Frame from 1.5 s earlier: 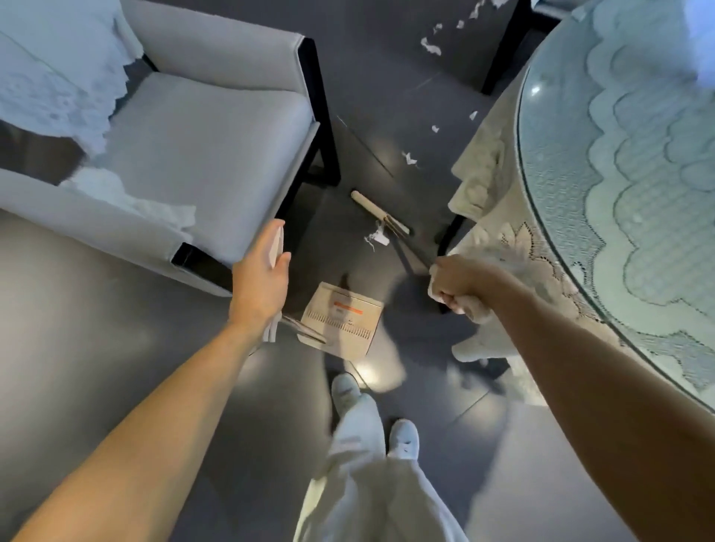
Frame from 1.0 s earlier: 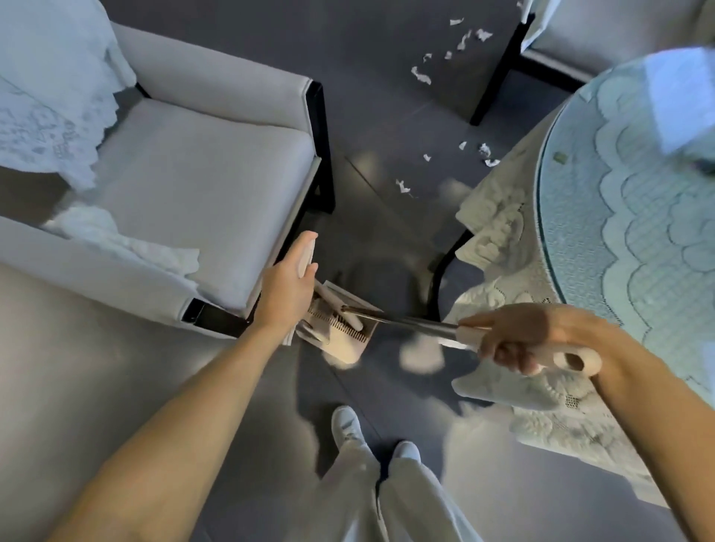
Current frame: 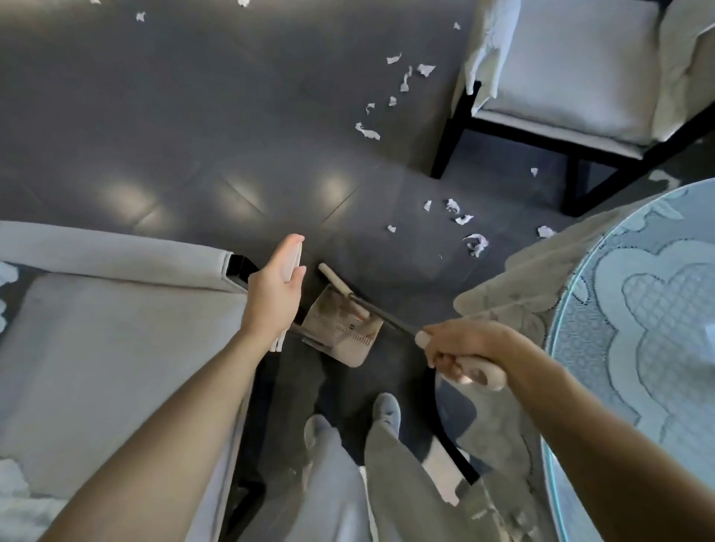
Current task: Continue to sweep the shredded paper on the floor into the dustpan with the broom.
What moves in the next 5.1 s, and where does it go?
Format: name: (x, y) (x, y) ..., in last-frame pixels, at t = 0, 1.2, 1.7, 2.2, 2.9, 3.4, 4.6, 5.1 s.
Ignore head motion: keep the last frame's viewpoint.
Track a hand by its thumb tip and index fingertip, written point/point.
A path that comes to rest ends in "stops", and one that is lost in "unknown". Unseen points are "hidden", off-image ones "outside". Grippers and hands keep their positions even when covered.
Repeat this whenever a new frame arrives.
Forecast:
broom with white handle: (391, 320) (497, 157) (405, 117) (414, 128) (457, 96) (599, 84) (639, 108) (567, 113)
beige long-handled dustpan: (338, 327) (387, 131) (380, 90) (353, 89) (411, 75) (524, 60) (535, 62) (539, 63)
left hand: (299, 268)/(302, 239) (367, 77)/(382, 61) (406, 38)/(424, 23) (380, 43)/(401, 31) (437, 26)/(459, 10) (523, 18)/(543, 3) (556, 19)/(575, 9) (567, 16)/(586, 7)
right hand: (438, 362)/(427, 361) (488, 196)/(491, 190) (404, 151)/(395, 157) (385, 162)/(388, 158) (433, 114)/(450, 119) (581, 103)/(572, 103) (621, 137)/(630, 133) (560, 135)/(552, 144)

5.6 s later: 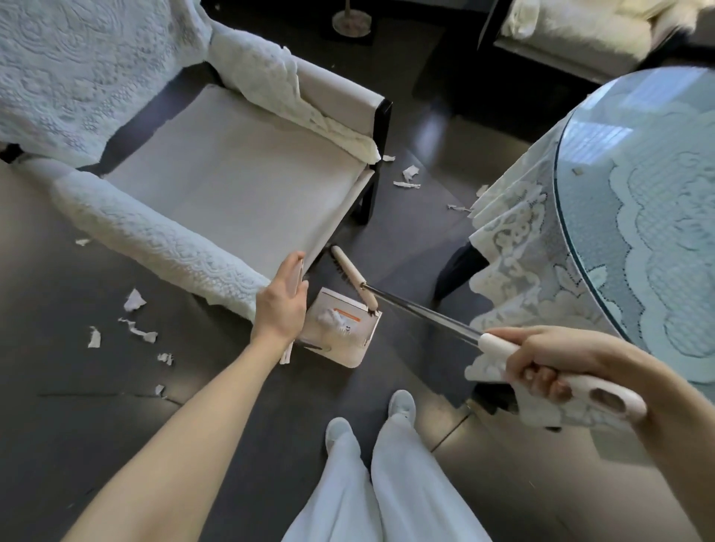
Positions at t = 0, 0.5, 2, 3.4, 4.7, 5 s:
broom with white handle: (430, 316) (464, 228) (519, 53) (442, 26) outside outside
beige long-handled dustpan: (335, 329) (369, 251) (471, 45) outside outside outside
left hand: (303, 283)/(303, 255) (344, 214)/(347, 183) (493, 24)/(513, 3) outside outside outside
right hand: (510, 374)/(472, 339) (486, 264)/(495, 253) (547, 65)/(533, 67) (413, 20)/(428, 40) outside outside

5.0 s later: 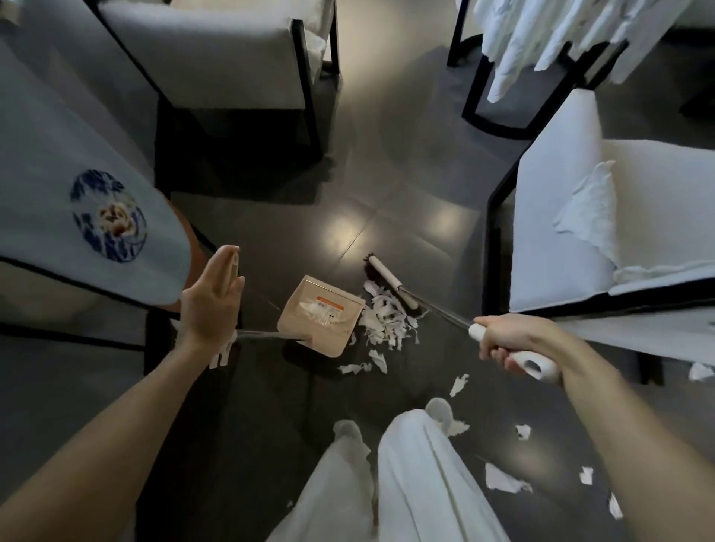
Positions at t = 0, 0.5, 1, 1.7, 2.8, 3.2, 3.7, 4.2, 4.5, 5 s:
broom with white handle: (441, 313) (428, 378) (449, 409) (379, 501) (328, 487) (405, 459) (370, 512) outside outside outside
beige long-handled dustpan: (318, 317) (276, 440) (305, 526) (304, 470) (249, 485) (296, 490) (315, 489) outside outside outside
pile of shredded white paper: (387, 318) (387, 318) (387, 318) (313, 459) (257, 470) (309, 481) (325, 484) outside outside outside
left hand: (240, 281)/(234, 248) (173, 425)/(162, 389) (221, 487)/(220, 455) (263, 401)/(258, 363) (199, 428)/(189, 394) (266, 432)/(269, 391) (286, 420)/(293, 381) outside outside outside
right hand: (484, 352)/(463, 321) (454, 432)/(440, 397) (484, 459)/(481, 450) outside outside/(370, 489) outside/(445, 479) outside/(398, 525) outside/(479, 539) outside outside

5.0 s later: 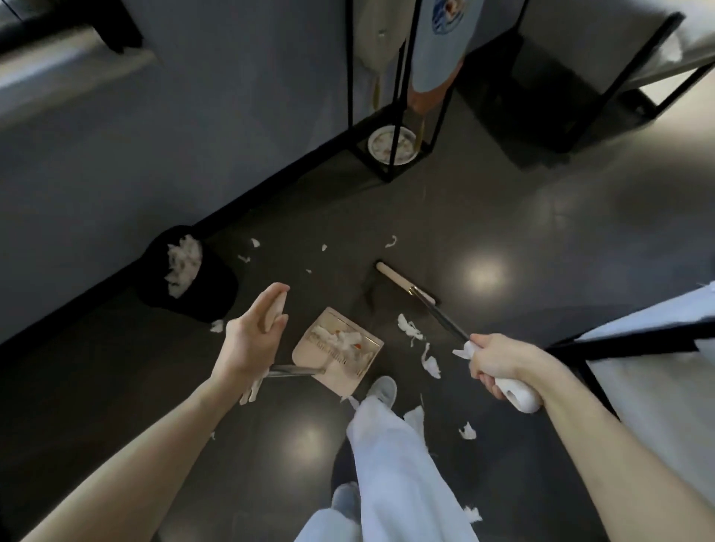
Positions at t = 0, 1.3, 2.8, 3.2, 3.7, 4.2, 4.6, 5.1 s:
broom with white handle: (445, 318) (427, 257) (483, 538) outside outside outside outside outside
beige long-handled dustpan: (334, 353) (382, 310) (399, 519) outside outside outside outside outside
pile of shredded white paper: (341, 341) (384, 299) (409, 506) outside outside outside outside outside
left hand: (282, 314)/(285, 283) (328, 259)/(329, 233) (389, 440)/(412, 415) (386, 541)/(407, 512) outside outside outside outside
right hand: (474, 366)/(463, 338) (455, 301)/(443, 280) outside outside outside outside outside outside

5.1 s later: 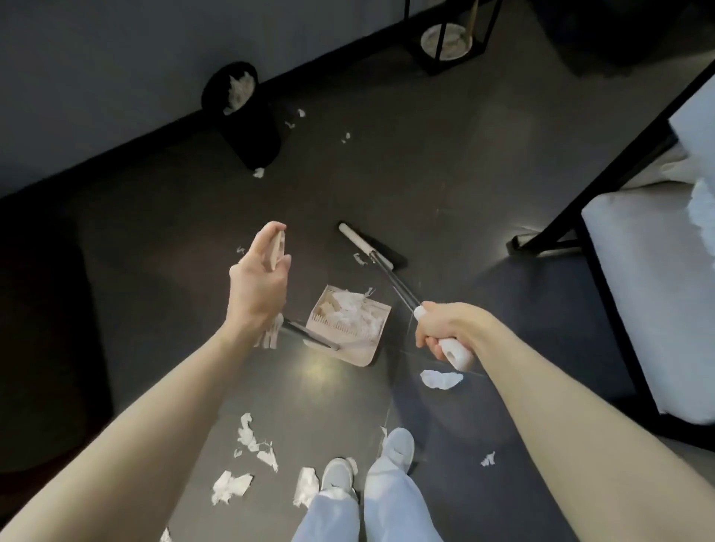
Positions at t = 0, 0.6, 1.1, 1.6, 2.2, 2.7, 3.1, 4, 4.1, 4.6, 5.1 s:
broom with white handle: (399, 286) (405, 517) outside outside outside outside outside outside outside outside outside
beige long-handled dustpan: (344, 326) (300, 461) outside outside outside outside outside outside outside outside outside
pile of shredded white paper: (350, 313) (309, 447) outside outside outside outside outside outside outside outside outside
left hand: (281, 252)/(286, 227) (257, 385)/(263, 364) (309, 490)/(328, 457) (402, 505)/(430, 482) outside outside outside outside outside outside outside
right hand: (425, 340)/(415, 308) outside outside outside outside outside outside outside outside outside outside

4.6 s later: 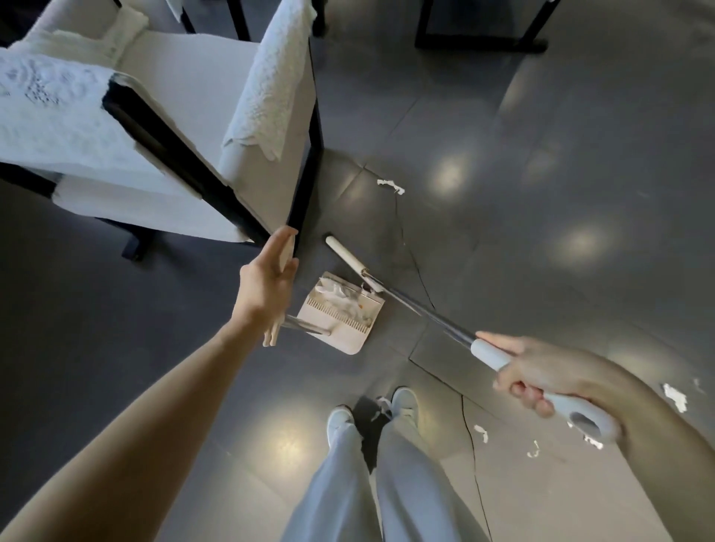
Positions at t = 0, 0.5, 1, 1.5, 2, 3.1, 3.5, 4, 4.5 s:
broom with white handle: (430, 315) (401, 337) (455, 200) (452, 116) (453, 148) outside outside outside outside
beige long-handled dustpan: (338, 314) (334, 321) (377, 231) (400, 152) (401, 141) outside outside outside outside
pile of shredded white paper: (343, 298) (339, 304) (382, 217) (402, 141) hidden outside outside outside outside
left hand: (288, 260)/(294, 230) (310, 246)/(318, 220) (336, 165)/(341, 135) (365, 91)/(363, 64) (373, 88)/(377, 61) outside outside outside outside
right hand: (498, 382)/(471, 331) (438, 387)/(422, 347) (494, 232)/(481, 206) (479, 144)/(466, 132) (495, 167)/(473, 159) outside outside outside outside

